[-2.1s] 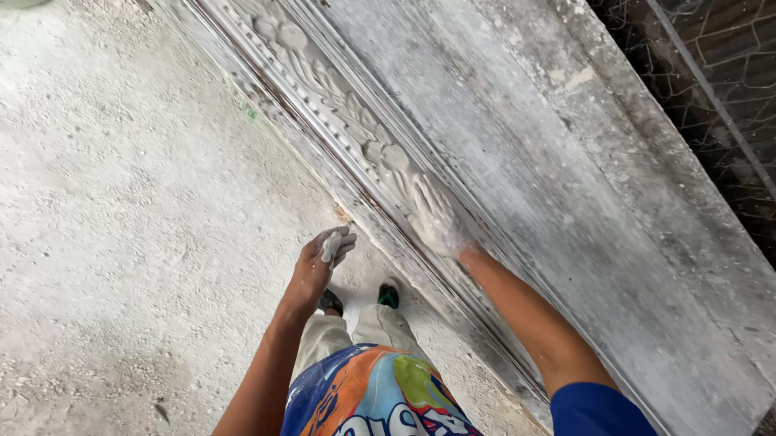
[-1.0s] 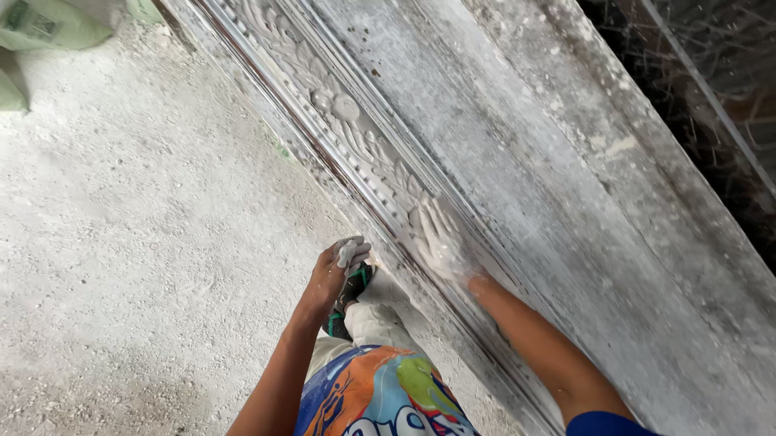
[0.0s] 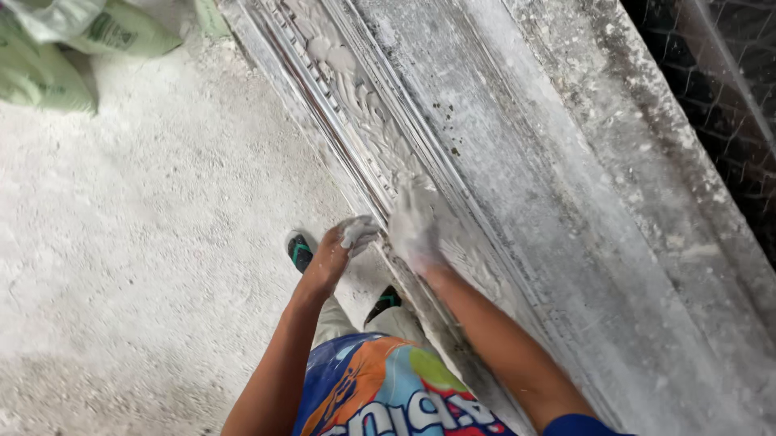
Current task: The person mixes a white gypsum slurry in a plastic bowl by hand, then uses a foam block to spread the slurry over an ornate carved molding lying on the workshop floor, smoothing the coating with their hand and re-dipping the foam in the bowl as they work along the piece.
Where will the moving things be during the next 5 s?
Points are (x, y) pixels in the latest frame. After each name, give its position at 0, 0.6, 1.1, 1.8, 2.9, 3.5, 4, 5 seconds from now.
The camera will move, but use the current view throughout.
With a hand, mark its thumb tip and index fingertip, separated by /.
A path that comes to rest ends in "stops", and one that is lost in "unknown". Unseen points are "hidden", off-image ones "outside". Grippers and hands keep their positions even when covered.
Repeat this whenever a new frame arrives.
left hand: (355, 226)/(366, 218) (301, 159)/(318, 160) (283, 152)/(299, 155) (260, 76)/(290, 89) (294, 40)/(301, 44) outside/(311, 6) outside outside
right hand: (400, 207)/(404, 176) (400, 203)/(416, 173) (343, 137)/(356, 102) (359, 158)/(375, 126) (328, 92)/(338, 56) (362, 30)/(343, 41) (409, 138)/(391, 153) (408, 182)/(403, 183)

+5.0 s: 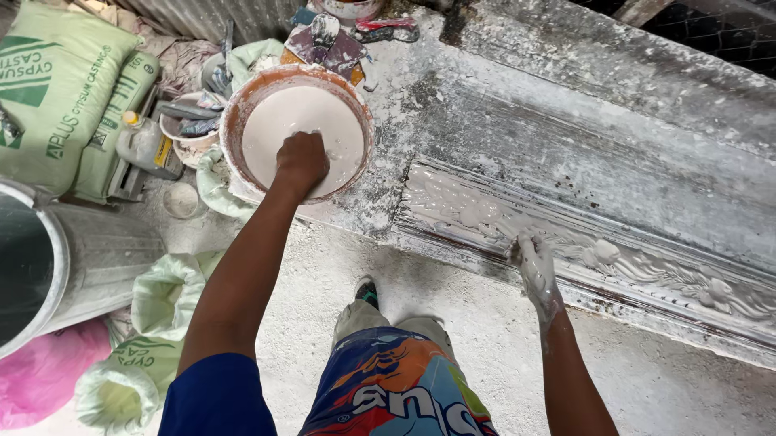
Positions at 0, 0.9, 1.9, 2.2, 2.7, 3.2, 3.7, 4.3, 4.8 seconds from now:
gray plastic scoop: hidden (307, 133) (438, 186) (413, 200) (399, 201) (429, 208) (500, 227) (613, 264) (723, 304)
left hand: (322, 152)/(314, 146) (283, 130)/(288, 118) (397, 186)/(399, 172) (381, 196)/(376, 190) (366, 199)/(362, 181) (398, 209)/(395, 188) (455, 219)/(456, 202) (529, 236)/(528, 219) (605, 272)/(606, 247)
right hand: (522, 231)/(514, 233) (517, 235)/(510, 241) (535, 285)/(526, 291) (533, 294)/(525, 299) (530, 291)/(522, 298) (534, 309)/(524, 313) (549, 340)/(540, 342) (614, 388)/(606, 387) (695, 390)/(685, 389)

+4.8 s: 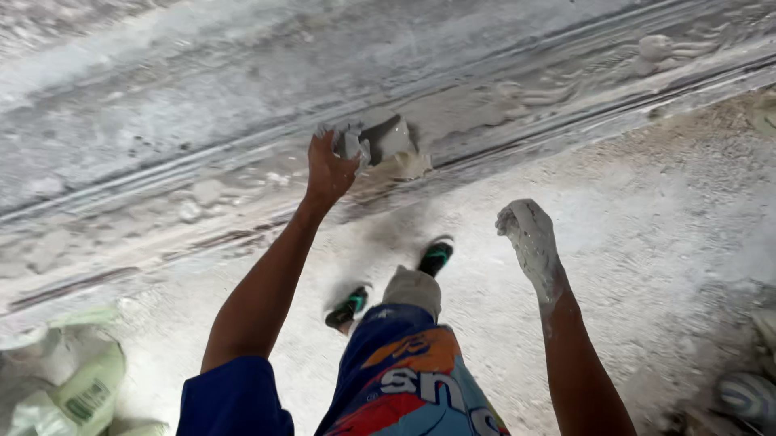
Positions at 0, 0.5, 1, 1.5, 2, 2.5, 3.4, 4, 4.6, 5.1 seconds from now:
gray plastic scoop: (384, 142) (495, 107) (616, 55) (736, 25) outside (715, 45) (482, 95) (310, 135) (162, 184) (3, 234)
left hand: (363, 157)/(347, 131) (474, 119)/(458, 94) (611, 70)/(596, 35) (731, 62)/(726, 24) outside (728, 56)/(717, 37) (507, 101)/(484, 87) (359, 137)/(326, 130) (211, 180)/(170, 168) (55, 232)/outside
right hand: (517, 208)/(510, 213) (647, 185)/(639, 189) (756, 127)/(745, 134) outside outside (771, 30)/(754, 47) outside (478, 65)/(466, 69) (340, 104)/(336, 122) (256, 133)/(255, 147)

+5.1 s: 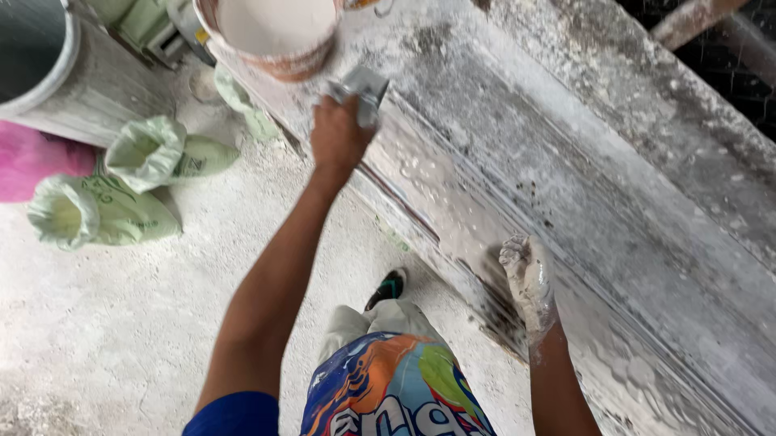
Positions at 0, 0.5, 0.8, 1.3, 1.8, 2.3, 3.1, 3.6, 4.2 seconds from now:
gray plastic scoop: (361, 93) (292, 26) (301, 41) (315, 63) (325, 33) (406, 121) (384, 150) (449, 199) (565, 286)
left hand: (376, 125)/(366, 89) (298, 49)/(296, 33) (323, 92)/(323, 79) (284, 51)/(292, 37) (288, 21)/(296, 18) (381, 105)/(394, 105) (365, 141)/(376, 123) (437, 183)/(449, 169) (555, 269)/(574, 260)
right hand: (527, 233)/(518, 239) (515, 240)/(504, 242) (502, 258)/(493, 252) (514, 278)/(497, 271) (503, 271)/(489, 265) (501, 322)/(487, 315) (474, 325)/(461, 313) (491, 388)/(479, 374) outside

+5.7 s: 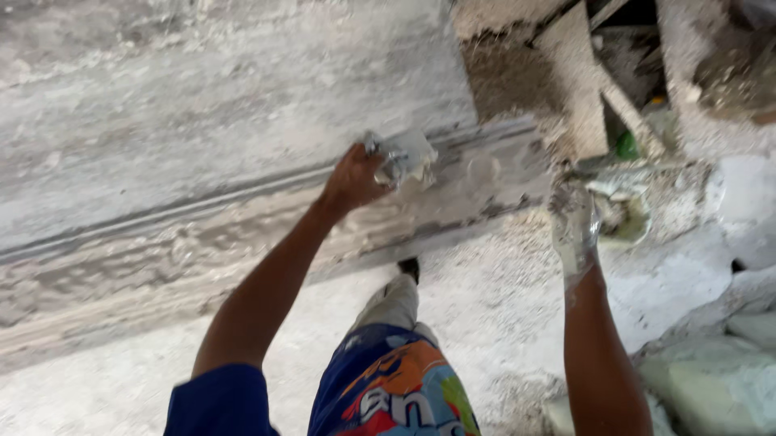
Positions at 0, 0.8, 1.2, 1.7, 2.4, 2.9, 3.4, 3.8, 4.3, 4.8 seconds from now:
gray plastic scoop: (407, 157) (470, 148) (310, 184) (283, 167) (94, 211) outside outside outside outside outside
left hand: (399, 185)/(400, 151) (478, 175)/(468, 146) (331, 184)/(318, 173) (300, 167)/(286, 159) (129, 213)/(103, 206) outside outside outside outside outside
right hand: (579, 178)/(568, 180) (515, 114)/(481, 127) (518, 81)/(513, 86) (372, 85)/(389, 100) (161, 138)/(190, 152) outside/(2, 213) outside outside outside outside

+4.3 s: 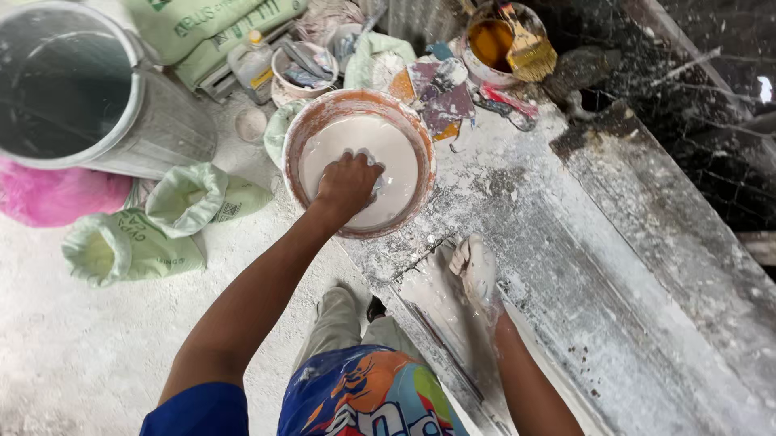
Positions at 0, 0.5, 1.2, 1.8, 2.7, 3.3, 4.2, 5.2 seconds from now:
gray plastic scoop: (373, 177) (374, 156) (447, 242) (418, 239) (500, 335) outside outside outside
left hand: (372, 194)/(377, 166) (352, 149)/(348, 118) (427, 221)/(432, 215) (403, 231)/(410, 214) (493, 324)/(507, 306) (585, 427)/(606, 412) outside outside
right hand: (478, 234)/(469, 255) (539, 317)/(521, 332) (571, 407)/(545, 402) (542, 434)/outside outside outside outside outside

